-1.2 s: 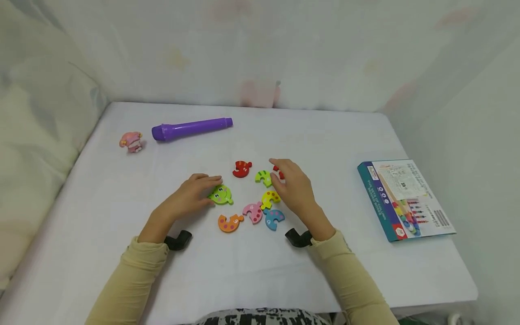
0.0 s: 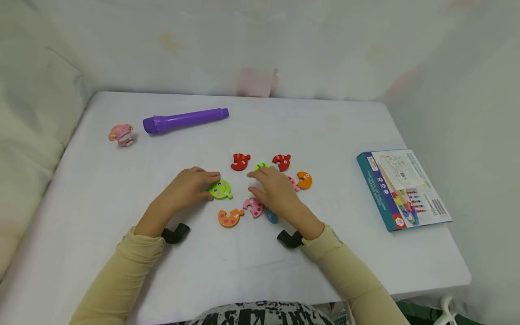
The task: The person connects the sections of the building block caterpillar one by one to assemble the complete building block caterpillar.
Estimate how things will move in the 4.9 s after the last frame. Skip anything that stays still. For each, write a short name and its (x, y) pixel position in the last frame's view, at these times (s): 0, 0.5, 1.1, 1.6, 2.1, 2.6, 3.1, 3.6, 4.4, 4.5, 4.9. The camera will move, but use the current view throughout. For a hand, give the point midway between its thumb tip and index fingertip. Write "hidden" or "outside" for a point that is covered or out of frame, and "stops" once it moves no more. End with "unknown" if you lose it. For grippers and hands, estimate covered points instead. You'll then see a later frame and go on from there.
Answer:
red caterpillar piece numbered 2: (241, 162) (239, 161) (240, 163) (238, 190) (234, 196) stops
right hand: (242, 184) (229, 161) (234, 165) (231, 192) (225, 198) (227, 197) (226, 198) (226, 196) (216, 226) (215, 227) (219, 235)

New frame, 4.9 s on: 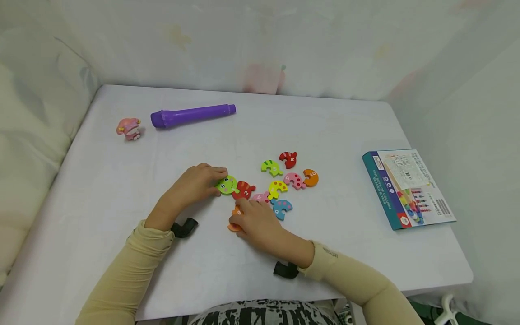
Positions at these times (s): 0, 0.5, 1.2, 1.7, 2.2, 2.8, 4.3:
orange dotted caterpillar piece: (235, 220) (238, 217) (259, 178) (256, 185) stops
right hand: (227, 231) (229, 227) (246, 181) (245, 187) stops

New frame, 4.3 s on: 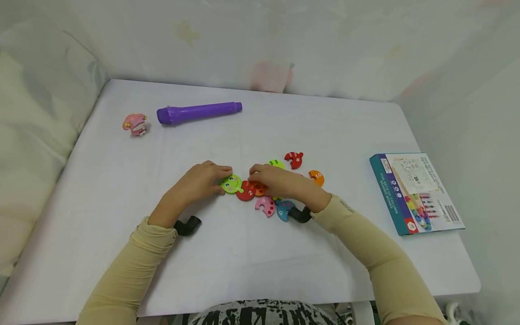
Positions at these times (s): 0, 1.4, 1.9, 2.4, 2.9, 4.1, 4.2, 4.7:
pink dotted caterpillar piece: (266, 206) (268, 206) (269, 190) (258, 167) (256, 169) stops
right hand: (249, 190) (262, 209) (262, 193) (248, 167) (246, 170) (253, 163) (257, 160) (268, 167)

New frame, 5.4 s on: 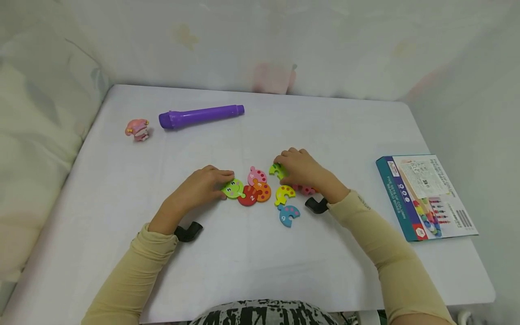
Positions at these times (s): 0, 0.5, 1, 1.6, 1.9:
green striped caterpillar piece: (277, 170) (267, 159) (254, 163) stops
right hand: (271, 174) (259, 164) (246, 166) stops

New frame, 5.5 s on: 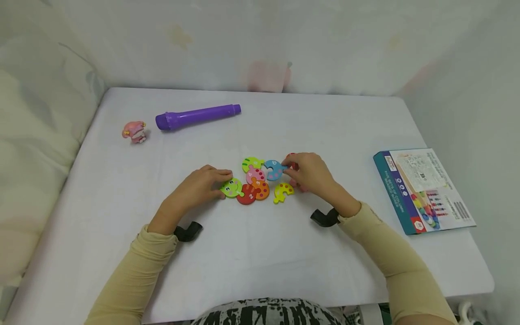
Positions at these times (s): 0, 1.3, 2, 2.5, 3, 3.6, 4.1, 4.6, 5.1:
blue caterpillar piece: (275, 170) (266, 161) stops
yellow dotted caterpillar piece: (283, 190) (283, 190) (283, 190) (283, 190) (278, 196) (285, 197) (287, 194) (287, 162) (280, 156)
right hand: (277, 170) (267, 160) (267, 160) (271, 184) (268, 201) (272, 190) (279, 198) (279, 166) (270, 159)

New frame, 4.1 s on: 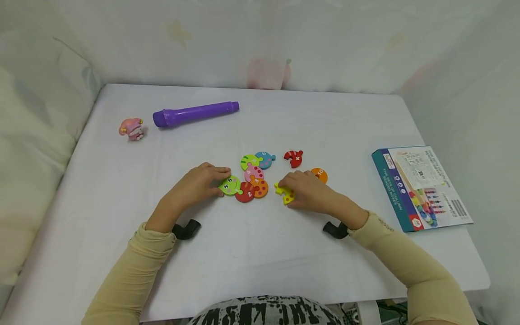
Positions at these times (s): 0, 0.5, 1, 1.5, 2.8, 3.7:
yellow dotted caterpillar piece: (285, 192) (286, 160) (279, 154) (277, 157) stops
red striped caterpillar piece: (294, 158) hidden hidden hidden (294, 155) (272, 140)
right hand: (277, 196) (277, 164) (269, 157) (267, 159) (284, 157) (264, 149)

